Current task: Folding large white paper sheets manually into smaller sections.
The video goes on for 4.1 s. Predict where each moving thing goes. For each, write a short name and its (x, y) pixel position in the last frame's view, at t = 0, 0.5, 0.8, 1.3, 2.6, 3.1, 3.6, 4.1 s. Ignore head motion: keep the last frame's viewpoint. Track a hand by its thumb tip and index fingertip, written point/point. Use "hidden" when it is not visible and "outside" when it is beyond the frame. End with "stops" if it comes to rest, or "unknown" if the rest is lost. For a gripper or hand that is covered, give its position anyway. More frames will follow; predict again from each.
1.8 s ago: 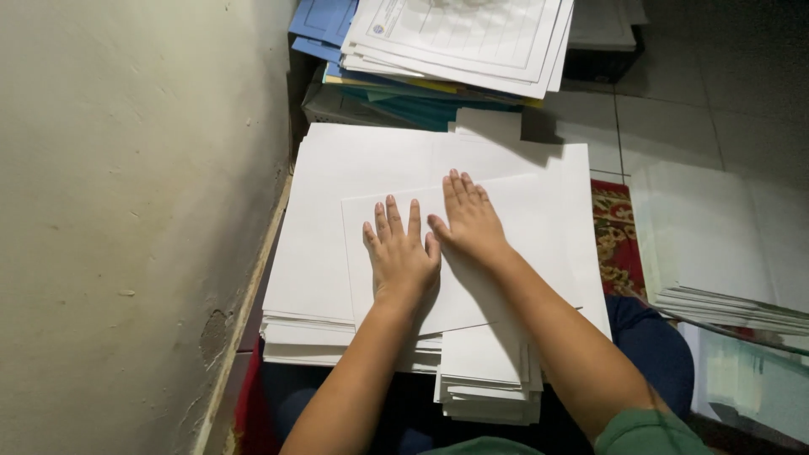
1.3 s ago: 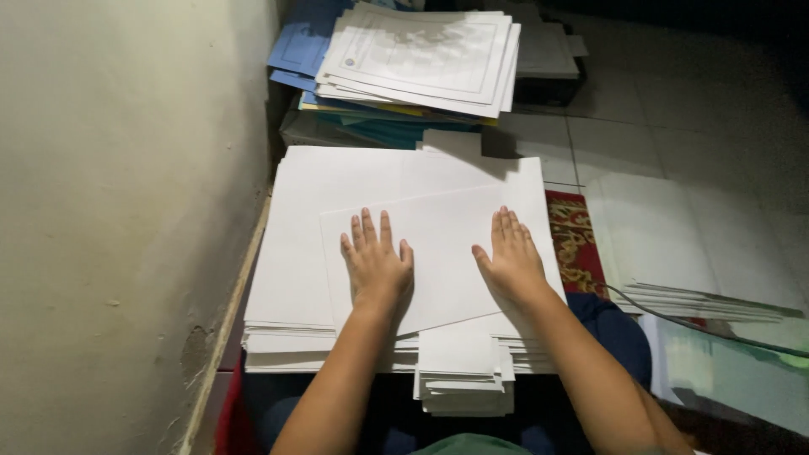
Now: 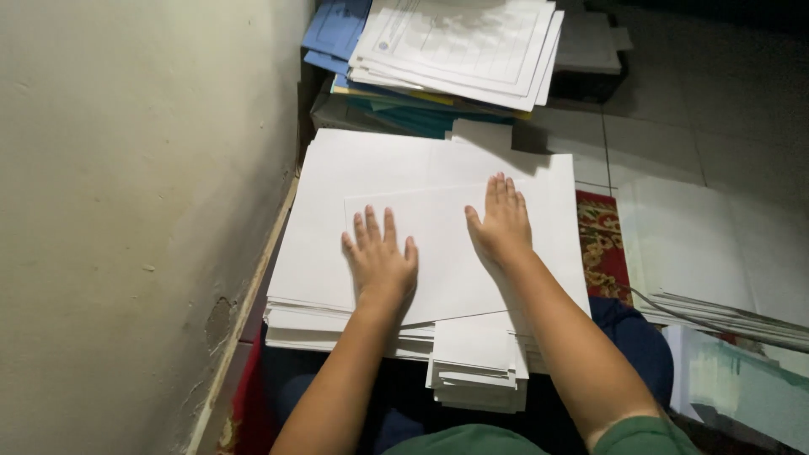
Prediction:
left hand: (410, 240)/(388, 213) (382, 256)/(352, 232) (392, 225)/(360, 207) (428, 220)/(420, 195) (423, 222)/(413, 192) (389, 230)/(366, 204) (375, 271)/(349, 244) (414, 213)/(401, 193)
right hand: (464, 209)/(491, 182) (496, 236)/(522, 211) (488, 221)/(515, 197) (429, 215)/(433, 183) (434, 225)/(446, 191) (472, 206)/(497, 182) (502, 255)/(535, 232) (439, 217)/(473, 191)

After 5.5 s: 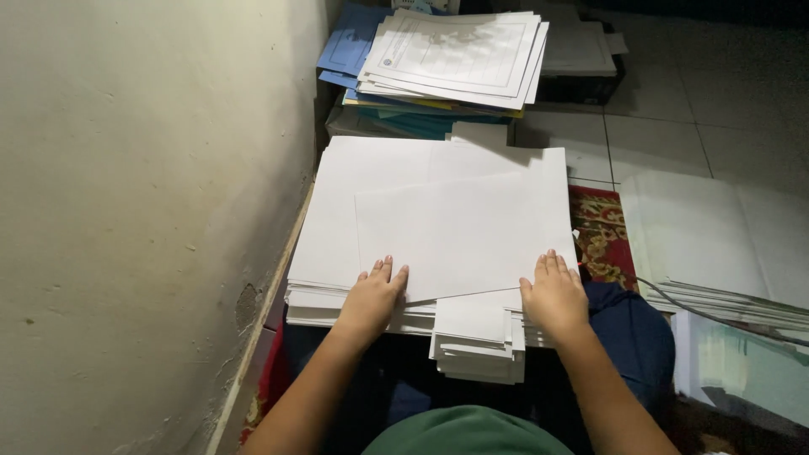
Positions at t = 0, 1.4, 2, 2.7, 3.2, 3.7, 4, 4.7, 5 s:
white paper folder with printed cover: (453, 239) (380, 194) (459, 191) (432, 52) stops
large white folder sheet with flaps: (430, 171) (430, 171) (430, 171) (430, 171) (430, 171) (430, 171) (430, 171) (432, 223) (405, 221)
left hand: (410, 301)/(406, 267) (402, 296)/(407, 283) (440, 275)/(425, 248) (444, 267)/(430, 238) (441, 271)/(432, 240) (435, 265)/(428, 238) (360, 247)/(342, 231) (309, 246)/(293, 241) (270, 260)/(265, 260)
right hand: (521, 278)/(544, 259) (493, 273)/(520, 242) (533, 251)/(550, 220) (483, 206)/(489, 187) (550, 280)/(566, 261) (549, 281)/(562, 264) (527, 277)/(542, 261) (533, 278)/(542, 264) (514, 286)/(525, 267)

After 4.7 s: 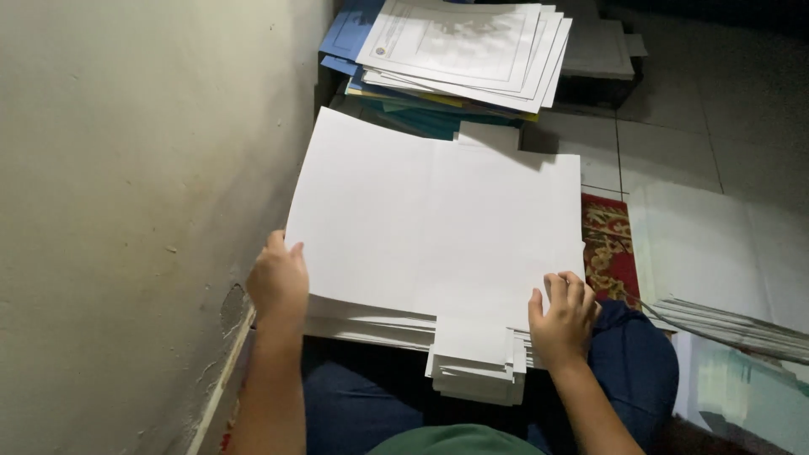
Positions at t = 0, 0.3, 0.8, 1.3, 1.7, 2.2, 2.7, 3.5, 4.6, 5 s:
large white folder sheet with flaps: (432, 227) (403, 226) (409, 228) (406, 224) stops
left hand: (301, 249)/(283, 242) (257, 266)/(251, 264) (275, 274)/(259, 261) (430, 289)/(427, 278) (429, 287)/(432, 273) (432, 283)/(435, 255) (422, 280)/(427, 247) stops
right hand: (536, 295)/(547, 280) (516, 302)/(528, 284) (463, 362)/(457, 316) (488, 318)/(480, 321) (493, 305)/(481, 309) (435, 306)/(444, 275) (426, 281)/(433, 247) (439, 275)/(448, 241) (443, 266)/(450, 234) (431, 271)/(439, 238)

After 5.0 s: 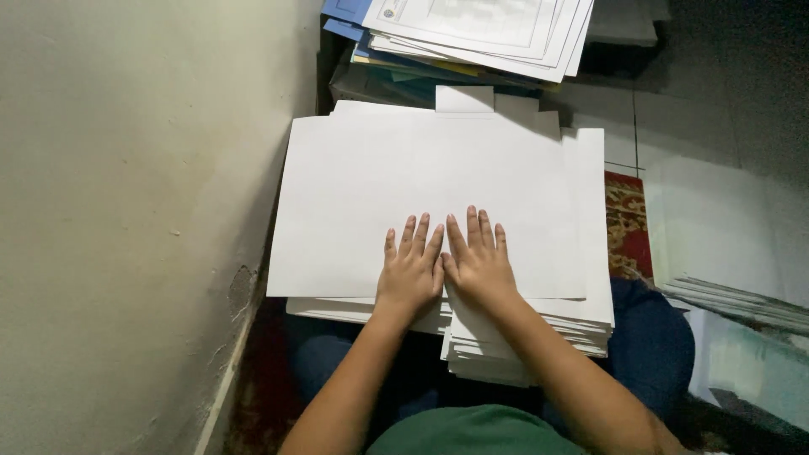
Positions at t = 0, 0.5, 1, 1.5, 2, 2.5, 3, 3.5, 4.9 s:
large white folder sheet with flaps: (426, 202) (422, 203) (422, 202) (418, 207) (402, 210) (388, 208) stops
left hand: (442, 261)/(443, 227) (446, 264)/(442, 229) (447, 266)/(440, 231) (473, 304)/(475, 268) (471, 306)/(486, 276) (471, 303)/(484, 285) (474, 320)/(501, 291) (475, 318)/(501, 291) (468, 315)/(497, 285)
right hand: (447, 254)/(454, 219) (528, 263)/(554, 235) (557, 261)/(579, 247) (556, 267)/(581, 247) (545, 274)/(558, 240) (509, 293)/(501, 262) (502, 253)/(512, 222) (496, 249)/(511, 217) (505, 217)/(519, 184)

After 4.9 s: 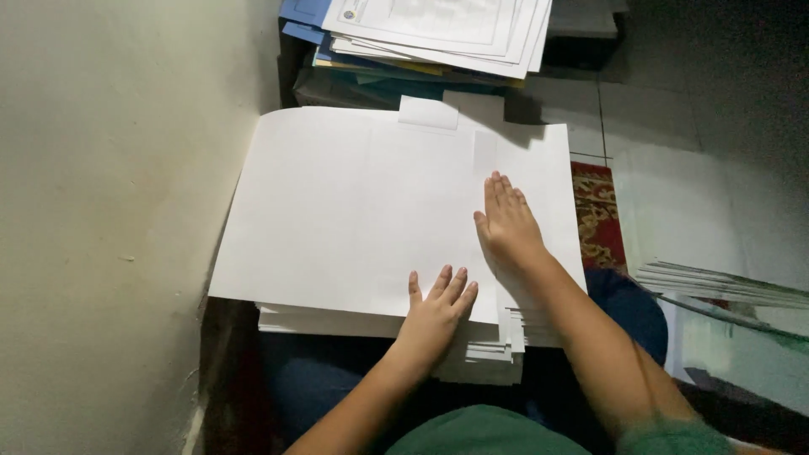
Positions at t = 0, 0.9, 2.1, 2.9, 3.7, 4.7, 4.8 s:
large white folder sheet with flaps: (360, 211) (361, 211) (363, 213) (473, 242) (444, 228) stops
left hand: (448, 316)/(474, 283) (450, 317)/(475, 283) (454, 312)/(473, 285) (353, 323)/(366, 308) (346, 199)/(339, 190) (426, 212)/(407, 183) (421, 210)/(406, 182)
right hand: (479, 215)/(490, 180) (476, 170)/(488, 139) (475, 172)/(491, 140) (624, 196)/(605, 175) (527, 228)/(543, 202) (455, 231)/(472, 203) (432, 231)/(443, 201)

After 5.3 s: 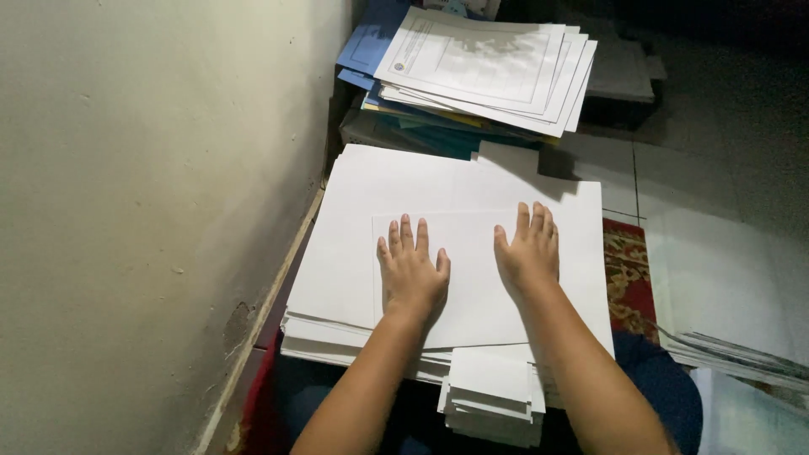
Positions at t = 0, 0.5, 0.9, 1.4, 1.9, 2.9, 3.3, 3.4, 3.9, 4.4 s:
left hand: (443, 252)/(424, 224) (438, 253)/(414, 226) (438, 251)/(424, 223) (435, 251)/(422, 223) (437, 251)/(421, 223) (410, 308)/(385, 277) (417, 254)/(388, 230) (422, 246)/(397, 221) (440, 252)/(432, 222) (411, 283)/(388, 254)
right hand: (495, 230)/(517, 211) (527, 266)/(556, 243) (452, 260)/(457, 225) (514, 243)/(537, 219) (518, 251)/(540, 227) (509, 256)/(536, 234) (509, 249)/(539, 228) (502, 244)/(531, 223) (464, 239)/(472, 212) (531, 283)/(560, 259)

